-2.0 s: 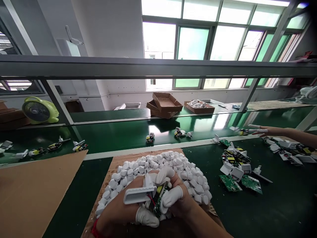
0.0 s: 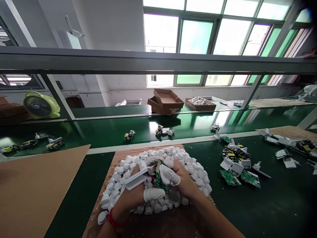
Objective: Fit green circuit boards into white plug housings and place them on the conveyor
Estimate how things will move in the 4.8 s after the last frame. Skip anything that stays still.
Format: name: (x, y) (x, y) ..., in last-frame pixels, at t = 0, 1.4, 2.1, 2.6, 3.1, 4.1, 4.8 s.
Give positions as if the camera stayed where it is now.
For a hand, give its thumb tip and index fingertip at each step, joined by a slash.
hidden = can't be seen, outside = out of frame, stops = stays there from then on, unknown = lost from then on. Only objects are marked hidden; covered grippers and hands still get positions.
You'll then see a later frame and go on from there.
green circuit board with white plug: (156, 178) (135, 155) (127, 150) (126, 151) (124, 152) (142, 200) (140, 208)
left hand: (167, 191)/(164, 160) (143, 171)/(147, 154) (138, 154)/(142, 149) (140, 151)/(141, 147) (136, 151)/(139, 149) (151, 213)/(162, 163) (155, 230)/(157, 150)
right hand: (165, 168)/(155, 182) (172, 152)/(165, 145) (157, 178)/(156, 177) (153, 200)/(147, 198) (158, 205)/(149, 200) (167, 175)/(164, 165) (168, 200)/(154, 191)

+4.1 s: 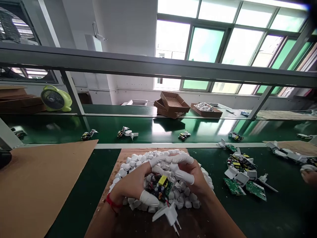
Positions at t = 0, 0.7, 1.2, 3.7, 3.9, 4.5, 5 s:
green circuit board with white plug: (160, 190) (163, 195) (169, 192) (90, 150) (94, 132) stops
left hand: (158, 209)/(170, 163) (163, 223)/(165, 150) (161, 224)/(167, 150) (105, 146)/(108, 142) (120, 146)/(120, 142) (155, 160)/(156, 154) (152, 161)/(151, 161)
right hand: (175, 174)/(172, 165) (177, 197)/(164, 187) (175, 192)/(165, 177) unknown

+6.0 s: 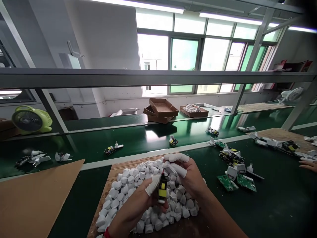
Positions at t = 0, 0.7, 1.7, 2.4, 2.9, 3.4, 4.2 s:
green circuit board with white plug: (163, 185) (127, 163) (139, 165) (142, 169) (150, 183) (152, 190) (152, 201)
small white cap: hidden hidden hidden (162, 169) (160, 180) (164, 179) hidden
left hand: (163, 178)/(164, 186) (121, 165)/(128, 156) (133, 166)/(140, 158) (140, 168)/(139, 157) (153, 192)/(160, 164) (154, 209)/(159, 164) (154, 221)/(160, 179)
right hand: (169, 165)/(169, 161) (171, 170)/(162, 168) (167, 171)/(161, 168) (170, 175)/(162, 173) (163, 182)/(159, 170) (161, 191)/(159, 170) (160, 214)/(153, 180)

